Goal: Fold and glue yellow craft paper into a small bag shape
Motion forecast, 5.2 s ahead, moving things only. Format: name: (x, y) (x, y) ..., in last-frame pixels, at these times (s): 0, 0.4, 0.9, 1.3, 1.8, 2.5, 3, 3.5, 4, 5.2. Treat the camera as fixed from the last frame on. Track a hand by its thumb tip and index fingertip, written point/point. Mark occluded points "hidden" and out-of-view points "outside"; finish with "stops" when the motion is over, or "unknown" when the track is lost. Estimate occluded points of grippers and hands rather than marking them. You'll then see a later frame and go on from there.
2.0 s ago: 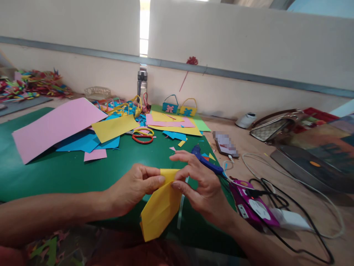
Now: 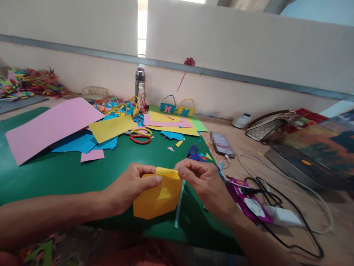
folded yellow paper bag: (158, 195) (158, 204) (160, 193) (160, 183) (153, 172) (152, 167) (153, 162) (159, 172) (162, 170) (155, 184)
left hand: (166, 178)/(167, 181) (167, 184)/(172, 186) (163, 177)/(170, 176) (157, 163)/(166, 165) (145, 148)/(153, 146) (146, 145)/(151, 144) (148, 145)/(152, 144) (158, 171)/(162, 173) (159, 181)/(169, 180) (162, 191)/(168, 190)
right hand: (176, 166)/(176, 176) (177, 167)/(180, 180) (180, 170)/(179, 177) (183, 164)/(176, 174) (185, 172)/(180, 174) (180, 172)/(179, 171) (184, 164)/(176, 161) (183, 169)/(179, 169) (183, 174)/(173, 177) (179, 175)/(175, 181)

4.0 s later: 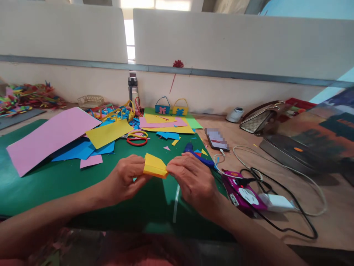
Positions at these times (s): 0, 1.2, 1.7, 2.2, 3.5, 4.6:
folded yellow paper bag: (155, 167) (149, 181) (154, 186) (153, 164) (158, 178) (163, 183)
left hand: (153, 178)/(162, 176) (155, 185)/(162, 185) (159, 165)/(164, 173) (152, 159)/(161, 159) (163, 174)/(167, 172) (156, 170)/(163, 173)
right hand: (174, 169)/(165, 172) (171, 171)/(168, 177) (172, 160)/(169, 164) (163, 167)/(165, 172) (164, 176)/(168, 187) (166, 170)/(162, 175)

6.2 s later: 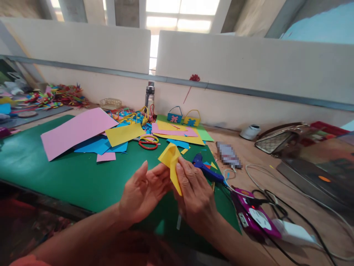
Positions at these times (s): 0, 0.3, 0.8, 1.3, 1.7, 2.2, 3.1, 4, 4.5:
folded yellow paper bag: (173, 164) (175, 170) (172, 171) (165, 171) (165, 173) (173, 166) (172, 166) (172, 172) (179, 194)
left hand: (151, 160)/(175, 163) (160, 185)/(168, 177) (163, 165)/(168, 143) (163, 165)/(169, 148) (165, 163)/(171, 151) (163, 169)/(160, 155) (168, 167)/(168, 179) (168, 170)/(168, 179) (174, 180)/(171, 182)
right hand: (175, 185)/(174, 164) (186, 175)/(179, 159) (182, 179)/(174, 164) (176, 189)/(168, 166) (175, 190)/(166, 167) (183, 184)/(181, 158) (178, 183)/(174, 162) (162, 199)/(171, 166) (188, 170)/(185, 167)

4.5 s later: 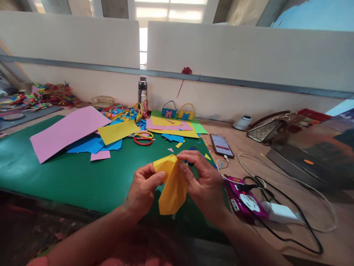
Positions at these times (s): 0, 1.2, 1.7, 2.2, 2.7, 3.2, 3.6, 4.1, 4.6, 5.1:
folded yellow paper bag: (172, 185) (177, 179) (172, 164) (171, 161) (163, 150) (141, 151) (142, 165) (151, 172) (154, 171) (154, 181)
left hand: (167, 172)/(164, 174) (169, 169)/(175, 171) (162, 160)/(173, 159) (170, 163)/(179, 162) (165, 160)/(176, 158) (150, 161)/(146, 168) (146, 166)/(146, 172) (156, 167)/(158, 170) (163, 162)/(164, 164) (164, 175)/(169, 170)
right hand: (180, 161)/(176, 158) (180, 160)/(178, 158) (175, 168)/(178, 152) (179, 157)/(178, 160) (174, 164)/(172, 150) (161, 173)/(159, 169) (159, 177)/(158, 178) (167, 166)/(163, 166) (168, 168)/(166, 164) (165, 169)/(168, 174)

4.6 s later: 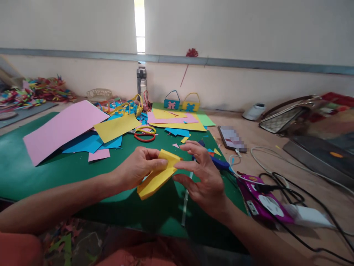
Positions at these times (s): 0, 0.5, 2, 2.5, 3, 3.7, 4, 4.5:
folded yellow paper bag: (159, 174) (160, 188) (162, 192) (159, 190) (162, 186) (161, 184) stops
left hand: (170, 164)/(170, 165) (171, 181)/(177, 173) (164, 167)/(169, 170) (169, 177)/(171, 174) (169, 170)/(170, 170) (168, 167)/(166, 168) (167, 169)/(167, 167) (168, 171)/(174, 167)
right hand: (176, 171)/(174, 167) (172, 172)/(176, 178) (177, 167)/(181, 176) unknown

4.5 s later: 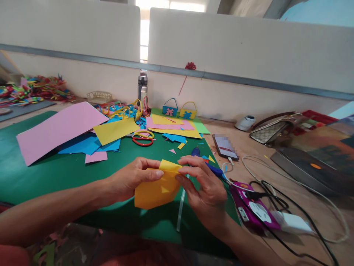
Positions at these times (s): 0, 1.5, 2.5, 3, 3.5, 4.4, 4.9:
folded yellow paper bag: (158, 187) (160, 192) (163, 194) (164, 193) (160, 192) (164, 198) (167, 201)
left hand: (166, 175)/(172, 172) (168, 180)/(171, 190) (173, 186)/(180, 201) (165, 191)/(177, 193) (168, 182)/(171, 188) (168, 183)/(173, 186) (165, 165)/(179, 179)
right hand: (180, 173)/(177, 173) (172, 183)/(175, 191) (179, 181)/(182, 189) (179, 177)/(180, 184) (176, 176)/(179, 178) (183, 175)/(184, 175) (184, 172)/(184, 174)

